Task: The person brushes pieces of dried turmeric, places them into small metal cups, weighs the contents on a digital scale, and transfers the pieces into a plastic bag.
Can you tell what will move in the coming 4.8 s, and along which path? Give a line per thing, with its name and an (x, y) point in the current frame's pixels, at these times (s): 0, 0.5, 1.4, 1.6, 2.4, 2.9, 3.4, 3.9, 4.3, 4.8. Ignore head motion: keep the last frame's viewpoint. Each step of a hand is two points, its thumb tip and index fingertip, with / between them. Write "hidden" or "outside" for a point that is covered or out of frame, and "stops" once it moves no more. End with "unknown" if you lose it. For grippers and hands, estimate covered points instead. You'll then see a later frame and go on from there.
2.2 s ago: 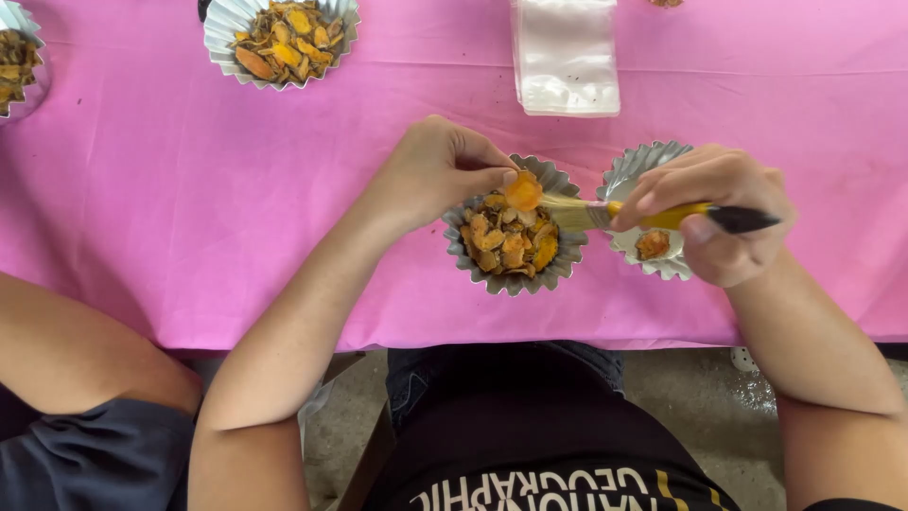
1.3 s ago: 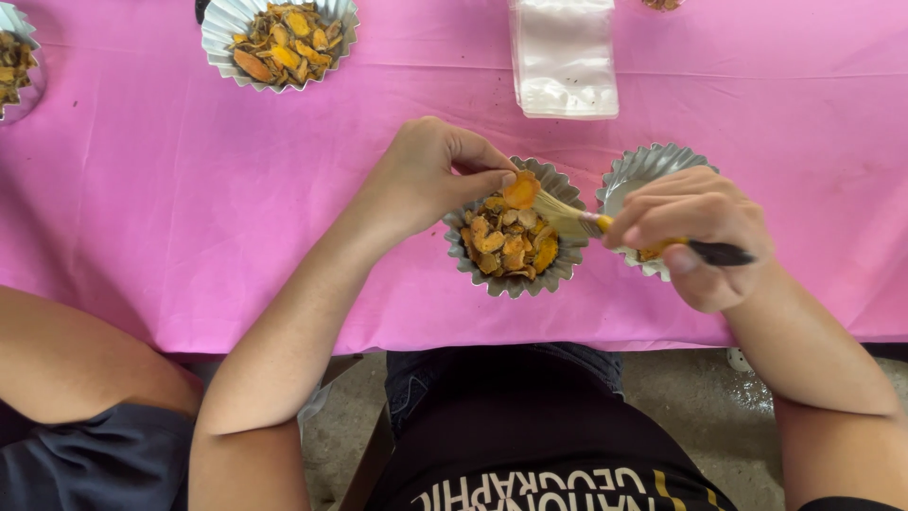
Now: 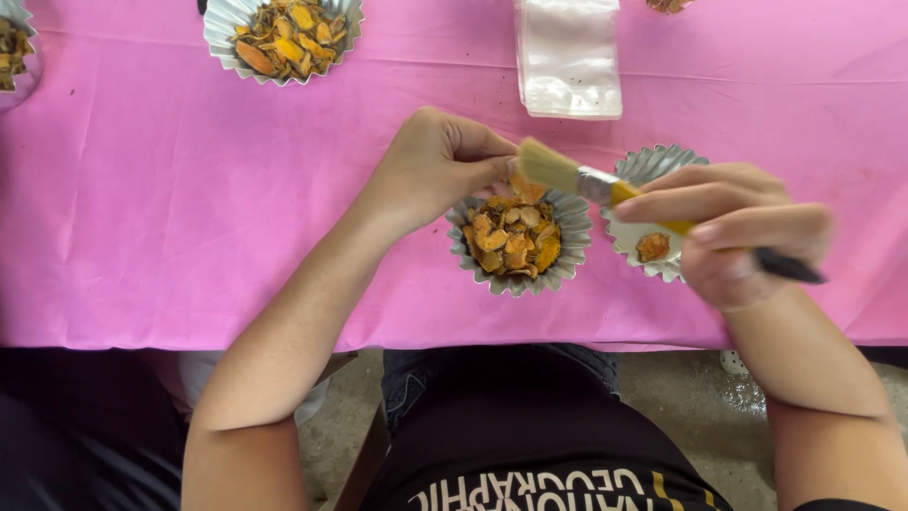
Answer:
yellow-handled paintbrush: (655, 207) (643, 253) (640, 252) (640, 214) (645, 241) (635, 223) (675, 219) (669, 221) (642, 248) (636, 246)
round dried turmeric slice: (526, 185) (529, 172) (531, 172) (532, 172) (532, 172) (529, 165) (534, 172) (539, 179) (535, 167) (545, 159)
left hand: (523, 166)/(531, 162) (520, 159)/(531, 153) (522, 162)/(533, 155) (519, 165)/(537, 153) (522, 157)/(533, 151) (526, 155)/(536, 147) (521, 176)/(546, 163) (524, 169)/(539, 159) (529, 154)/(534, 156) (534, 147)/(537, 152)
right hand: (724, 248)/(706, 233) (704, 289)/(655, 289) (701, 289)/(646, 277) (713, 256)/(662, 231) (695, 267)/(655, 253) (678, 250)/(643, 235) (767, 251)/(728, 233) (723, 231)/(677, 231) (690, 284)/(651, 275) (694, 301)/(681, 296)

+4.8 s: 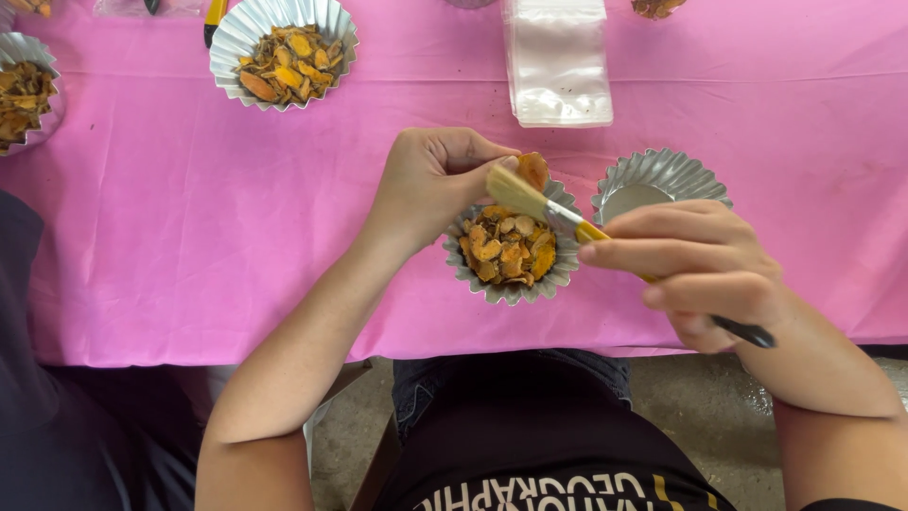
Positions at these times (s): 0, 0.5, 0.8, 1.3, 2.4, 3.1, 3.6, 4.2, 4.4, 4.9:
yellow-handled paintbrush: (619, 253) (594, 248) (652, 247) (593, 221) (710, 183) (639, 230) (642, 246) (598, 265) (607, 256) (623, 237)
round dried turmeric slice: (531, 170) (529, 156) (543, 151) (551, 169) (510, 177) (514, 183) (509, 186) (502, 184) (517, 187) (505, 181)
left hand: (518, 160)/(523, 164) (509, 149)/(515, 149) (516, 161)/(521, 143) (535, 172)/(543, 166) (498, 177)/(507, 163) (499, 177)/(511, 179) (501, 179)/(505, 175) (489, 183)/(500, 174) (500, 190)/(511, 182) (497, 176)/(506, 169)
right hand: (676, 305)/(667, 300) (628, 294)/(600, 284) (657, 280)/(659, 259) (551, 192)/(546, 189) (820, 209)/(733, 176) (673, 260)/(624, 230) (647, 272)/(610, 244) (606, 288)/(579, 270) (631, 298)/(588, 262) (623, 265)/(610, 244)

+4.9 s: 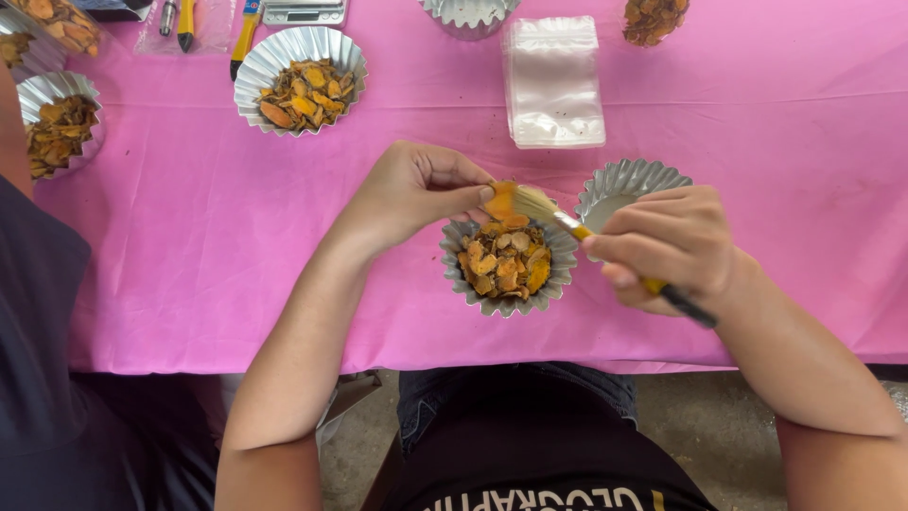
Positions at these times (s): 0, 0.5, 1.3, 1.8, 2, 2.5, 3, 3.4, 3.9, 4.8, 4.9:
yellow-handled paintbrush: (607, 251) (670, 188) (710, 160) (681, 157) (701, 167) (707, 151) (678, 157) (702, 151) (687, 167) (650, 175) (676, 165)
round dried turmeric slice: (499, 200) (520, 212) (554, 232) (554, 237) (554, 244) (558, 232) (548, 231) (552, 223) (546, 223) (515, 190) (520, 188)
left hand: (492, 195)/(501, 189) (523, 206)/(510, 208) (554, 254)/(553, 251) (572, 253)/(565, 263) (574, 265)/(568, 265) (559, 239)/(569, 252) (572, 242)/(566, 248) (552, 230)/(564, 238) (551, 228)/(558, 249) (514, 190)/(510, 177) (513, 191)/(510, 175)
right hand: (606, 276)/(597, 258) (736, 156)/(667, 180) (795, 76)/(708, 155) (733, 87)/(670, 149) (779, 84)/(698, 165) (796, 81)/(711, 144) (724, 84)/(667, 151) (782, 84)/(715, 141) (747, 107)/(686, 162) (692, 143)/(644, 162) (736, 136)/(679, 160)

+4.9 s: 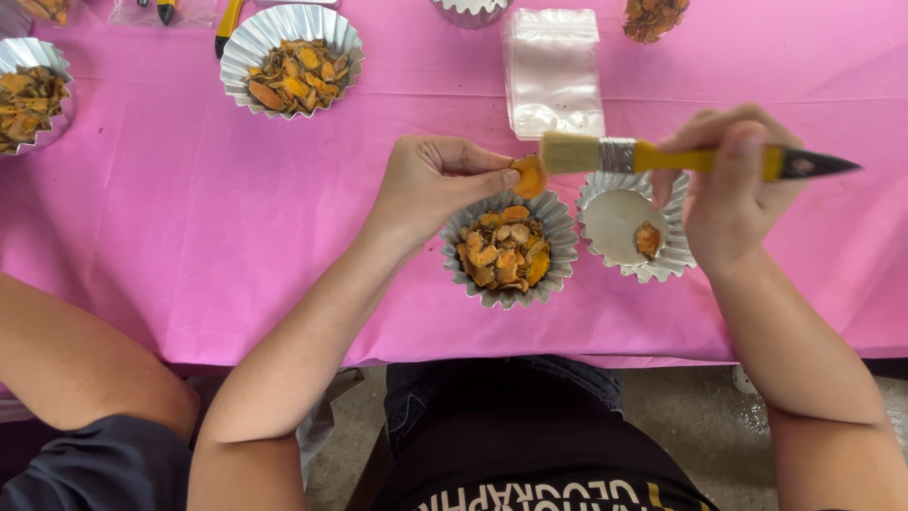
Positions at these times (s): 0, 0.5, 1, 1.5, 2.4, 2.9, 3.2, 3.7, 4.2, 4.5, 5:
yellow-handled paintbrush: (684, 158) (659, 169) (696, 173) (677, 171) (735, 144) (703, 183) (649, 193) (618, 231) (611, 226) (626, 208) (637, 200)
round dried turmeric slice: (528, 176) (538, 190) (542, 194) (548, 196) (655, 248) stops
curved dried turmeric slice: hidden hidden hidden hidden (485, 242) (515, 213) (519, 209) (514, 211) (517, 214) (517, 218) (523, 223)
left hand: (517, 179)/(513, 164) (526, 190)/(522, 181) (529, 191)/(525, 180) (534, 196)/(532, 184) (477, 265)/(479, 266) (512, 208)/(516, 206) (516, 201)/(516, 207) (512, 195)/(518, 196) (515, 200)/(518, 196) (515, 203)/(514, 199) (516, 211)/(517, 223)
right hand: (746, 129)/(685, 152) (689, 135)/(637, 158) (773, 149)/(688, 166) (717, 133)/(658, 163) (812, 101)/(725, 139) (778, 160)/(701, 173) (684, 170)/(633, 184) (644, 240)/(604, 233) (620, 241)/(596, 228) (641, 208)/(607, 205) (665, 197)/(622, 196)

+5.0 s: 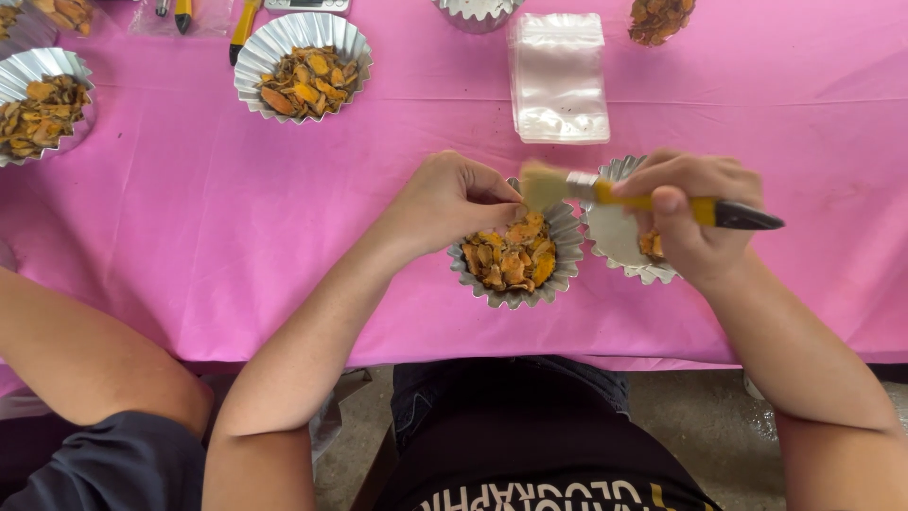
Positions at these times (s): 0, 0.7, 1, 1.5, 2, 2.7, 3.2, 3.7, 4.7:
yellow-handled paintbrush: (641, 199) (637, 214) (645, 196) (636, 212) (655, 221) (644, 220) (636, 224) (634, 228) (668, 189)
curved dried turmeric slice: (528, 223) (516, 214) (526, 217) (519, 207) (523, 214) (519, 191) (524, 192) (523, 186) (535, 208)
left hand: (521, 211)/(522, 222) (523, 194)/(525, 195) (511, 206)/(516, 219) (519, 193)/(520, 194) (524, 206)/(529, 219) (518, 187)/(522, 185) (518, 188)/(522, 189) (518, 183)/(522, 180) (533, 201)/(529, 208)
right hand: (668, 195)/(627, 195) (682, 213)/(626, 208) (682, 189)/(630, 190) (667, 199)/(620, 210) (701, 216)/(639, 218) (684, 210)/(626, 219) (662, 212)/(615, 222) (670, 222)/(618, 223) (732, 200)/(657, 184)

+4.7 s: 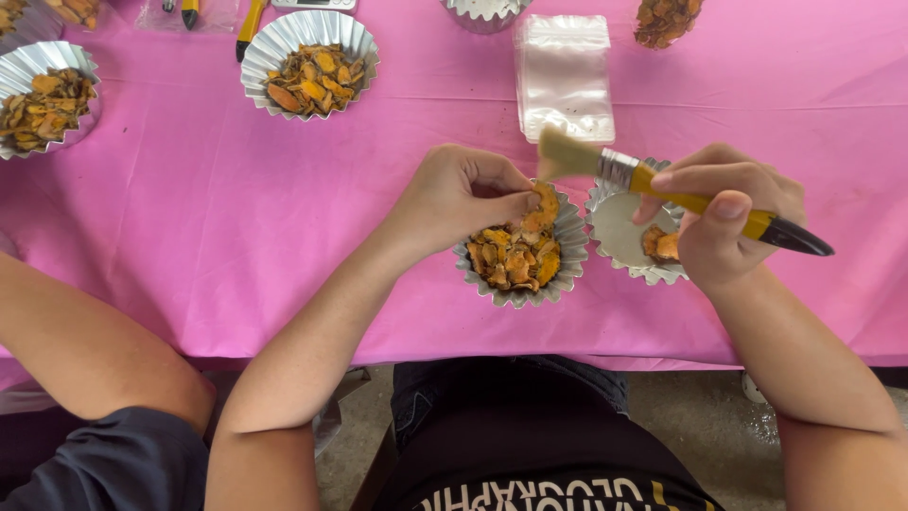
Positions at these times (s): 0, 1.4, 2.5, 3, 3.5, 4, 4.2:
yellow-handled paintbrush: (675, 190) (669, 209) (632, 116) (640, 193) (692, 173) (655, 204) (699, 170)
curved dried turmeric slice: (542, 207) (537, 200) (576, 166) (554, 139) (544, 145) (551, 142) (546, 149)
left hand: (541, 200)/(536, 207) (528, 189)/(536, 182) (554, 189)/(570, 163) (531, 161)/(538, 142) stops
right hand: (740, 201)/(664, 185) (730, 213)/(654, 207) (592, 169)/(610, 155) (661, 190)/(633, 185) (723, 171)/(686, 162) (685, 214)/(642, 193) (735, 161)/(693, 155)

